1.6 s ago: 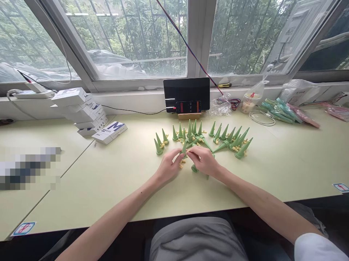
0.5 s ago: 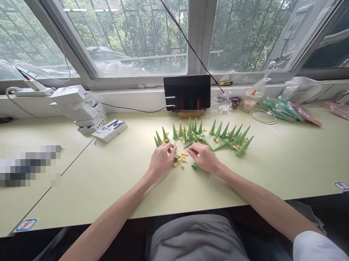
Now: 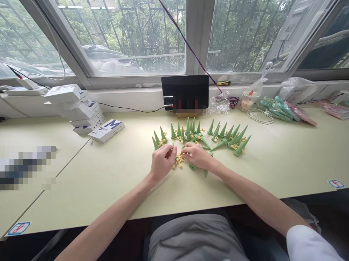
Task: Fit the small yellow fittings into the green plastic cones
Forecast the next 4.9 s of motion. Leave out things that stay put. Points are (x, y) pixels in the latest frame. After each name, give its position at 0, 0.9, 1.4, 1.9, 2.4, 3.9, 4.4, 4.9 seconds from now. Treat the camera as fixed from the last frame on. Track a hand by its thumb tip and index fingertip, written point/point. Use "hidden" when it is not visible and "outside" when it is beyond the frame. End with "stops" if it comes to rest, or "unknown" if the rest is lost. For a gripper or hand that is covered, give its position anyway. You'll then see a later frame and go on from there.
right hand: (182, 155)/(180, 156) (183, 155)/(184, 157) (183, 149)/(181, 152) (183, 151)/(181, 153) (183, 151)/(181, 153) stops

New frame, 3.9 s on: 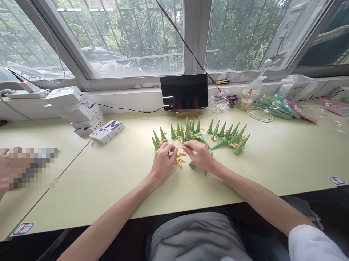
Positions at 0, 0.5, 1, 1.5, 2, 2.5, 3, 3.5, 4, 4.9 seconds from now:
green plastic cone: (171, 154) (172, 153) (169, 152) (175, 149) (177, 149) stops
left hand: (177, 149)/(176, 154) (178, 151)/(178, 155) (174, 148)/(175, 151) (175, 148)/(176, 151) (175, 147)/(177, 151) (180, 150)/(178, 149) (181, 151)/(177, 144) (182, 152)/(175, 141) (182, 151)/(178, 143) (182, 152)/(178, 142)

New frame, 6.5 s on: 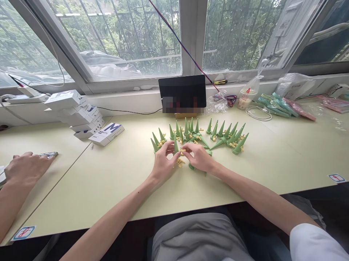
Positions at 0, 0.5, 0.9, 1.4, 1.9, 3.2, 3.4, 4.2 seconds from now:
right hand: (183, 152)/(182, 152) (183, 152)/(182, 151) (183, 151)/(184, 155) (183, 152)/(182, 154) (183, 153)/(181, 151) (183, 151)/(186, 159) (182, 151)/(183, 156) (183, 150)/(188, 160)

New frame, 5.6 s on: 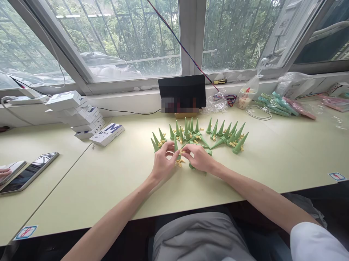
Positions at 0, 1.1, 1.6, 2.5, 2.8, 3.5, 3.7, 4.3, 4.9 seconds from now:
green plastic cone: (176, 146) (177, 147) (177, 147) (176, 147) (176, 147) (176, 146) (176, 146) (177, 146) (182, 152)
left hand: (179, 151)/(177, 146) (181, 152)/(178, 147) (181, 152)/(178, 147) (179, 151)/(177, 146) (179, 151)/(177, 146) (179, 151)/(177, 145) (180, 151)/(177, 145) (179, 151)/(178, 145) (184, 155)/(185, 151)
right hand: (182, 153)/(182, 156) (182, 150)/(187, 159) (182, 150)/(187, 160) (180, 155)/(180, 151) (180, 156)/(180, 150) (183, 153)/(183, 154) (183, 153)/(183, 154) (183, 152)/(184, 155) (186, 147)/(185, 148)

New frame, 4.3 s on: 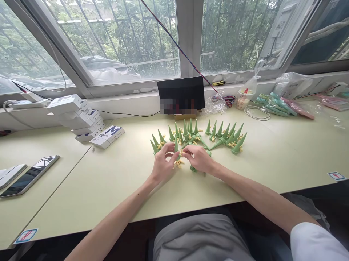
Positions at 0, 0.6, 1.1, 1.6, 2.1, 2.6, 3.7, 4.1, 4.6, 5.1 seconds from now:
green plastic cone: (176, 147) (181, 154) (198, 137) (200, 140) (190, 148) (186, 151) (184, 152) (198, 136) (205, 134) (206, 135)
small yellow fitting: (182, 154) (186, 156) (197, 143) (199, 145) (188, 154) (184, 157) (181, 156) (197, 141) hidden hidden
left hand: (179, 152)/(177, 146) (183, 157)/(185, 152) (177, 150)/(179, 150) (179, 152)/(180, 153) (184, 156)/(184, 154) (184, 159)/(185, 156) (182, 158)/(182, 158) stops
right hand: (183, 153)/(183, 157) (186, 148)/(184, 149) (207, 128)/(207, 133) (205, 129)/(207, 136) (195, 137)/(198, 145) (192, 140)/(195, 147) (191, 140)/(193, 148) (207, 130)/(205, 135) (208, 127)/(207, 131) (206, 130)/(204, 129)

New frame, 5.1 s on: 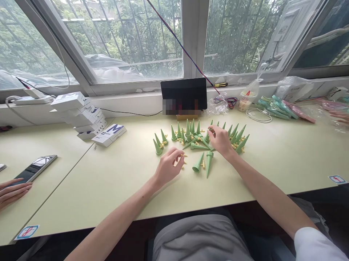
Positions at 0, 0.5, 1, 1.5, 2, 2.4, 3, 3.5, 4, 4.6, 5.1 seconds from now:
green plastic cone: (198, 147) (198, 147) (198, 147) (196, 148) (190, 150) (188, 152) (187, 152) (185, 147) (186, 145) (191, 144) (191, 143)
left hand: (183, 157)/(185, 157) (183, 157)/(185, 157) (183, 157)/(185, 158) (183, 158)/(186, 159) (185, 156)/(185, 151) (184, 153)/(185, 152) (185, 153)/(186, 154) (182, 150)/(181, 152) stops
right hand: (208, 131)/(206, 130) (205, 132)/(203, 133) (198, 149)/(195, 146) (199, 150)/(194, 146) (196, 151)/(190, 147) (192, 152)/(185, 150) (191, 150)/(185, 152) (190, 151)/(186, 146) (186, 159)/(185, 159) (187, 160)/(187, 162) (187, 161)/(187, 164)

